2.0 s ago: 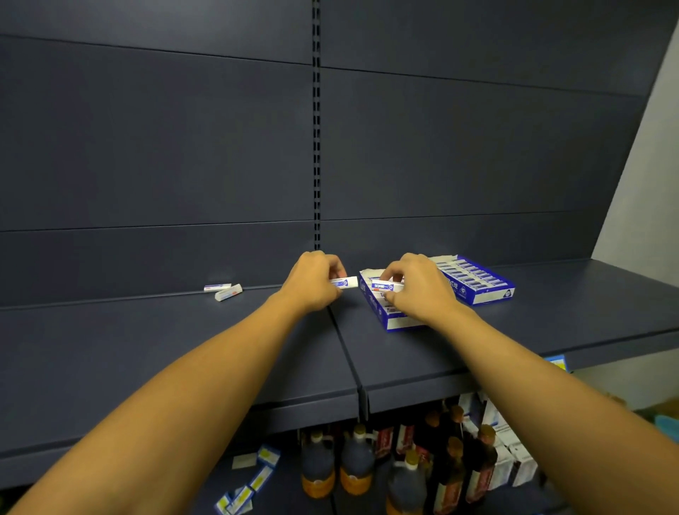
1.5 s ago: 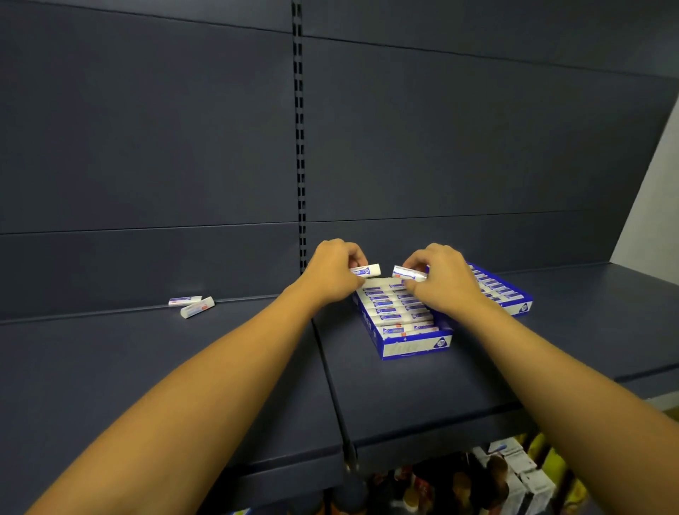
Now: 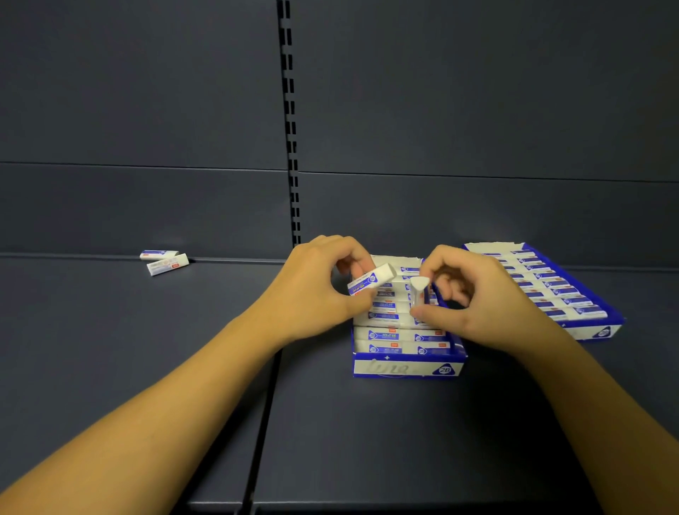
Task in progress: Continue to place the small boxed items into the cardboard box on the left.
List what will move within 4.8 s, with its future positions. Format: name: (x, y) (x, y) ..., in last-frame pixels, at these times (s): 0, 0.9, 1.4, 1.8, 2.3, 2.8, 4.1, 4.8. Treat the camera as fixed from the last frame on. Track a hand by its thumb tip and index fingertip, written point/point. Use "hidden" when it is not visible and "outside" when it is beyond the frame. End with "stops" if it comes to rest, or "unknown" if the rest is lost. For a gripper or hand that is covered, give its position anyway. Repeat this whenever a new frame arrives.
small white and blue eraser: (371, 279) (356, 267) (356, 268) (358, 272) (395, 291) (422, 330) (432, 323) (434, 331)
small white and blue eraser: (420, 292) (392, 317) (386, 328) (374, 331) (380, 336) stops
left hand: (371, 293)/(372, 275) (362, 280)/(358, 266) (363, 279)/(358, 265) (364, 282)/(360, 267) (389, 303)/(399, 281) (407, 337)/(439, 331) (438, 334)/(447, 321) (434, 336)/(435, 311)
right hand: (409, 308)/(420, 284) (368, 330)/(384, 311) (378, 339)/(379, 315) (372, 341)/(379, 330) (440, 264)/(446, 275) (444, 268)/(451, 277) (444, 271)/(450, 283) (444, 272)/(452, 283)

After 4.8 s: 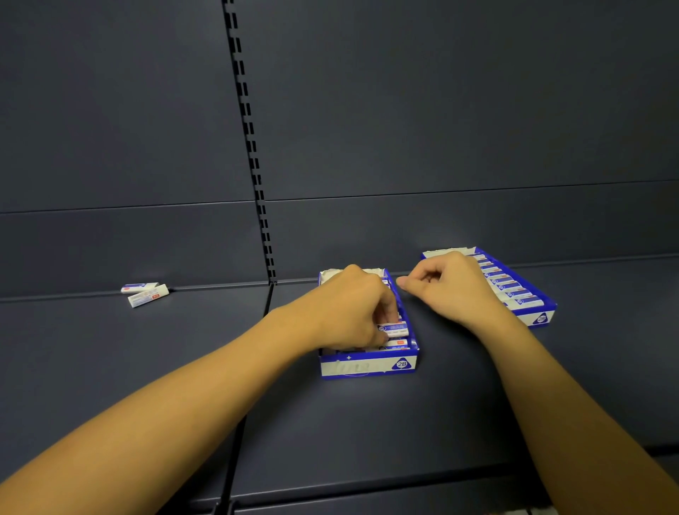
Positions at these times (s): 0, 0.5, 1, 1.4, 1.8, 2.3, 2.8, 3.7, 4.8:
small white and blue eraser: (139, 288) (139, 288) (139, 288) (139, 288) (139, 288) (139, 288) (140, 287) (71, 283) (149, 260)
small white and blue eraser: (149, 296) (149, 296) (149, 296) (149, 296) (149, 296) (149, 296) (149, 296) (129, 305) (195, 255)
left hand: (391, 335)/(392, 313) (389, 338)/(391, 319) (262, 283)/(269, 286) (143, 317)/(138, 335) (54, 321)/(50, 338) (87, 302)/(104, 295) (123, 290)/(135, 279) (57, 297)/(57, 290) (138, 275)/(140, 271)
right hand: (399, 278)/(407, 288) (398, 278)/(406, 287) (376, 258)/(380, 264) (324, 282)/(322, 277) (234, 287)/(234, 283) (183, 298)/(177, 298) (169, 298)/(162, 299) (135, 306)/(133, 299) (193, 261)/(199, 259)

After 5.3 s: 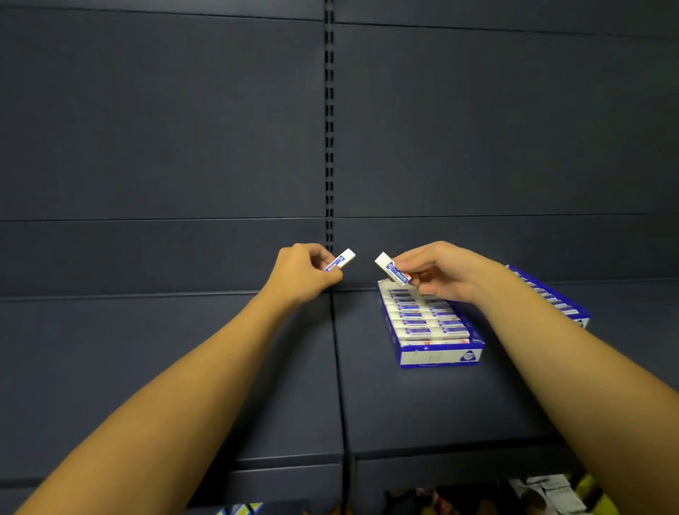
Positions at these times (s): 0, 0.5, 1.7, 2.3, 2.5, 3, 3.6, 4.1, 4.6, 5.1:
small white and blue eraser: (339, 261) (386, 270) (387, 275) (395, 280) (415, 286) (432, 317) (426, 323) (431, 327) (455, 321) (458, 336)
small white and blue eraser: (393, 269) (423, 296) (418, 340) stops
left hand: (335, 275)/(335, 270) (383, 281)/(384, 272) (381, 287)/(387, 278) (390, 291)/(395, 282) (406, 296)/(415, 284) (425, 321)/(430, 310) (422, 298)/(423, 288) (446, 311)/(427, 309) (461, 329)/(448, 318) (459, 336)/(456, 324)
right hand: (395, 271)/(388, 272) (425, 295)/(421, 294) (415, 333)/(413, 330) (422, 298)/(434, 300) (445, 267)/(458, 279) (442, 273)/(453, 284) stops

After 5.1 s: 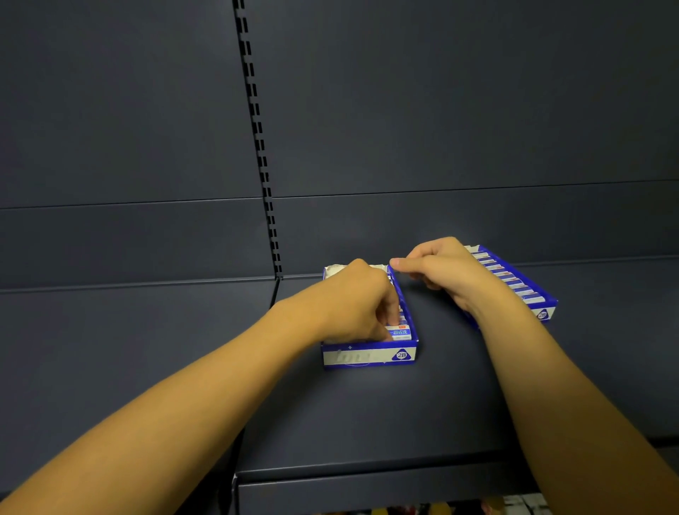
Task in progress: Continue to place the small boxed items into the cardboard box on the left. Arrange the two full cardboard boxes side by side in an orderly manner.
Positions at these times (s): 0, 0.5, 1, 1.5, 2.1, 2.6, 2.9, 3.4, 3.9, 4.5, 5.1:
blue cardboard box of erasers: (369, 317) (369, 317) (369, 317) (369, 317) (369, 317) (367, 318) (370, 306) (377, 294) (397, 298) (397, 298) (385, 292)
blue cardboard box of erasers: (501, 284) (501, 284) (501, 284) (501, 284) (501, 284) (501, 284) (501, 284) (501, 284) (501, 284) (496, 286) (456, 287)
left hand: (393, 333)/(394, 317) (396, 328)/(398, 319) (391, 328)/(396, 322) (381, 327)/(395, 328) (352, 290)/(332, 275) (351, 365)/(341, 294) (356, 349)/(346, 289) (366, 322)/(352, 266) (441, 257)/(423, 241) (336, 272)/(334, 287) (343, 271)/(343, 291)
right hand: (388, 260)/(401, 271) (388, 261)/(401, 272) (387, 263)/(400, 274) (381, 267)/(393, 276) (434, 249)/(439, 260) (382, 323)/(390, 297) (395, 354)/(391, 278) (400, 334)/(396, 271) (513, 258)/(512, 246) (522, 273)/(517, 270) (484, 277)/(484, 273)

